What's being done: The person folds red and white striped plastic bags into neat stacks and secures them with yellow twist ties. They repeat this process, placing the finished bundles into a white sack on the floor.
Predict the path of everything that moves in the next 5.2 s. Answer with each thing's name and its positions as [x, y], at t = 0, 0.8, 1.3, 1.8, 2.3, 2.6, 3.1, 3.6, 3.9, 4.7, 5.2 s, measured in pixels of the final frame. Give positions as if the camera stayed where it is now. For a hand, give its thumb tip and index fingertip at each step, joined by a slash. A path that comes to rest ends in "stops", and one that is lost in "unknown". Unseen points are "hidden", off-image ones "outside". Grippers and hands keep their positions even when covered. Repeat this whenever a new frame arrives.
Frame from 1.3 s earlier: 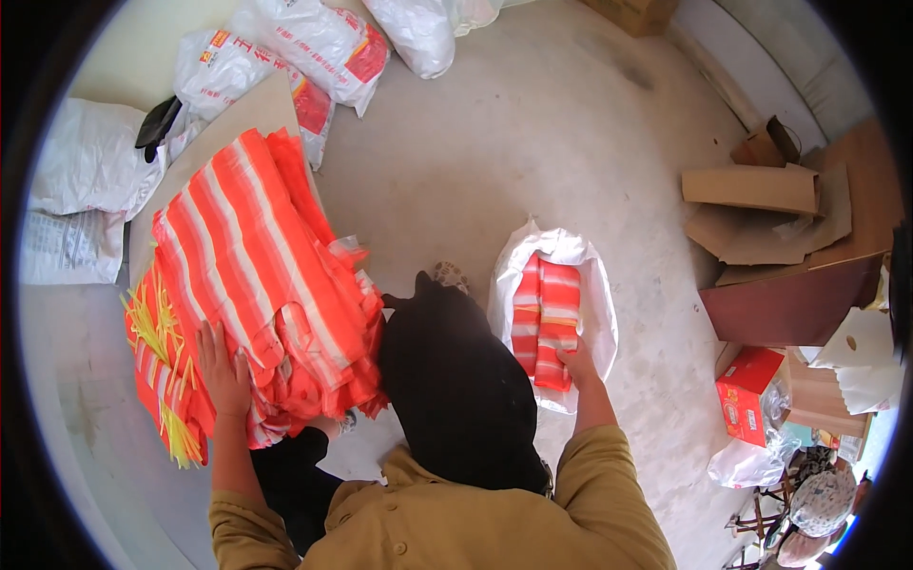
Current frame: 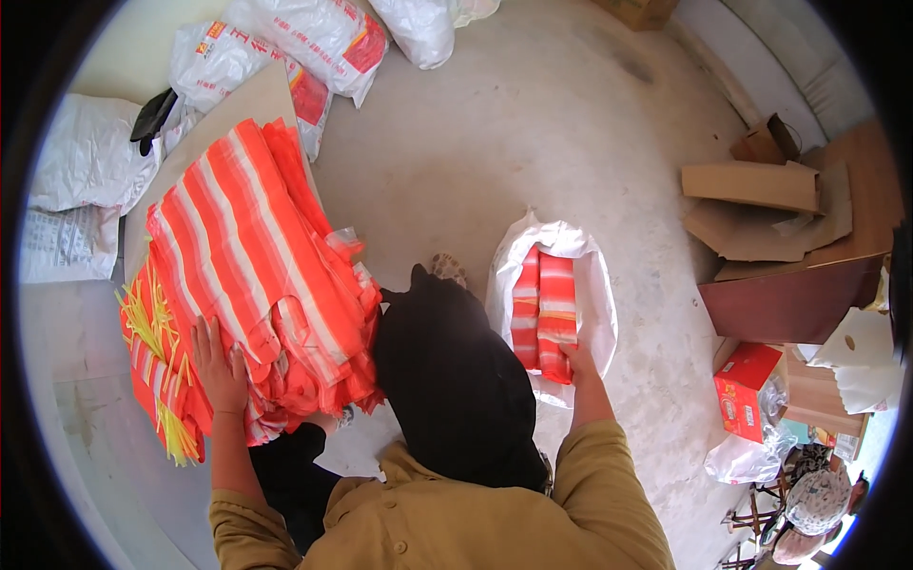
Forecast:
folded red and white striped bag bundle: [556, 319] [559, 309] [555, 304] [554, 300] [554, 300] [554, 300] hidden hidden hidden hidden hidden
yellow twist tie: hidden hidden hidden hidden hidden hidden hidden [196, 418] [206, 430] [218, 397] [222, 380]
right hand: [560, 342]/[562, 334] [546, 357]/[555, 327] [550, 332]/[547, 294] [552, 327]/[548, 291] [531, 305]/[524, 297] [514, 268]/[511, 243] [459, 277]/[456, 253] [489, 260]/[490, 248] [473, 267]/[476, 257] [446, 277]/[447, 266] [484, 273]/[484, 262]

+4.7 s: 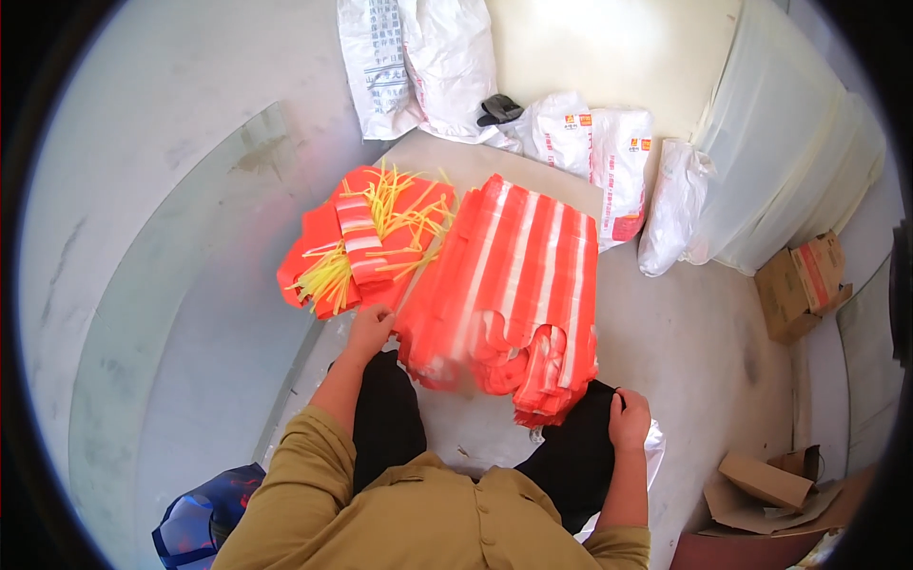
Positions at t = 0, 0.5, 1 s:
right hand: [618, 397]/[620, 392] [631, 410]/[633, 405] [638, 415]/[639, 412]

